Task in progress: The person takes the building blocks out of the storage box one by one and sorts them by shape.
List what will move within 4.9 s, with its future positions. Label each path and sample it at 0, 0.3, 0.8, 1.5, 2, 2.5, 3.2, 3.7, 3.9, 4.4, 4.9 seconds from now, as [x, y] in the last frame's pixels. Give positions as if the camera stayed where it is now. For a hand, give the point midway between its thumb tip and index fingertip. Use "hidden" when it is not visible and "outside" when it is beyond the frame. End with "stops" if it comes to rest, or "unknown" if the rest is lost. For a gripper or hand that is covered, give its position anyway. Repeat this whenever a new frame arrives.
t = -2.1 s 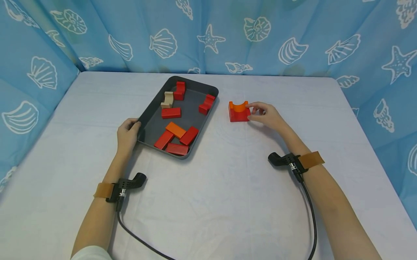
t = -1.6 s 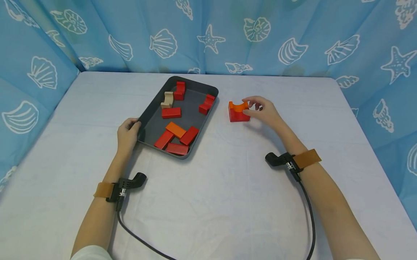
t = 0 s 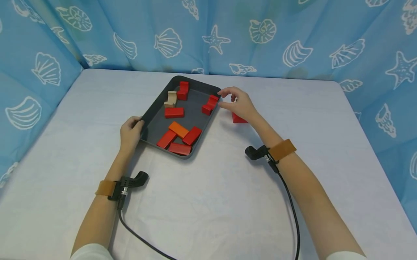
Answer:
red arch block: [210, 105] [210, 105] [209, 106] [207, 108] [204, 111] [202, 112] [202, 113] [200, 113] [199, 112] [201, 107] [201, 106]
right hand: [221, 100] [217, 101] [211, 107] [210, 108] [206, 110] [209, 105] [210, 107] [208, 109] [209, 108] [210, 105] [210, 105]

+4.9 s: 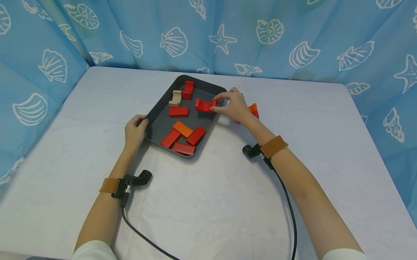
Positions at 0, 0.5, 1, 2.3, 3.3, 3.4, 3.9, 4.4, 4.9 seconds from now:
red arch block: [206, 106] [206, 105] [208, 105] [223, 105] [234, 108] [234, 108] [241, 113] [248, 118] [250, 123]
right hand: [215, 105] [216, 104] [218, 103] [233, 104] [245, 107] [245, 107] [252, 110] [259, 116] [260, 120]

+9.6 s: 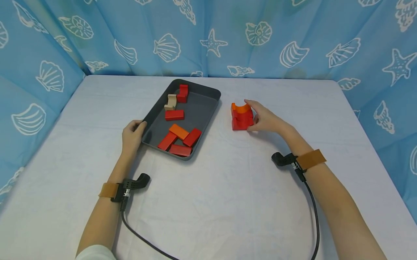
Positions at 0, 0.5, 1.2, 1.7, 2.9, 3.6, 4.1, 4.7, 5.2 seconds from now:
right hand: [247, 116] [249, 124] [251, 124] [253, 111] [236, 88] [217, 86] [209, 85] [198, 90] [192, 95]

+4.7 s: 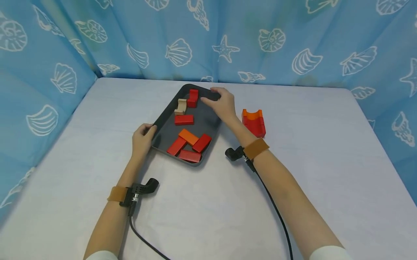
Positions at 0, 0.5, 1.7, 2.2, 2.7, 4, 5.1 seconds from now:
right hand: [209, 95] [202, 100] [194, 107] [200, 109] [200, 111] [204, 104] [205, 106]

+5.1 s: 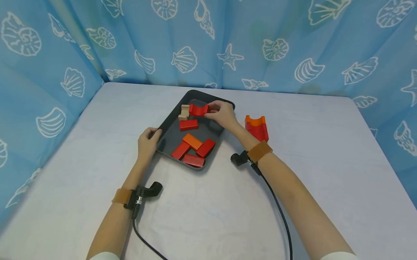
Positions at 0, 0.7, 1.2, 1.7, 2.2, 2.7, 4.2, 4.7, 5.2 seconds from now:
red arch block: [199, 110] [203, 109] [207, 109] [214, 109] [223, 110] [233, 115] [249, 140] [257, 144] [259, 146]
right hand: [209, 111] [214, 111] [218, 111] [226, 109] [235, 111] [245, 115] [260, 137] [268, 141] [270, 143]

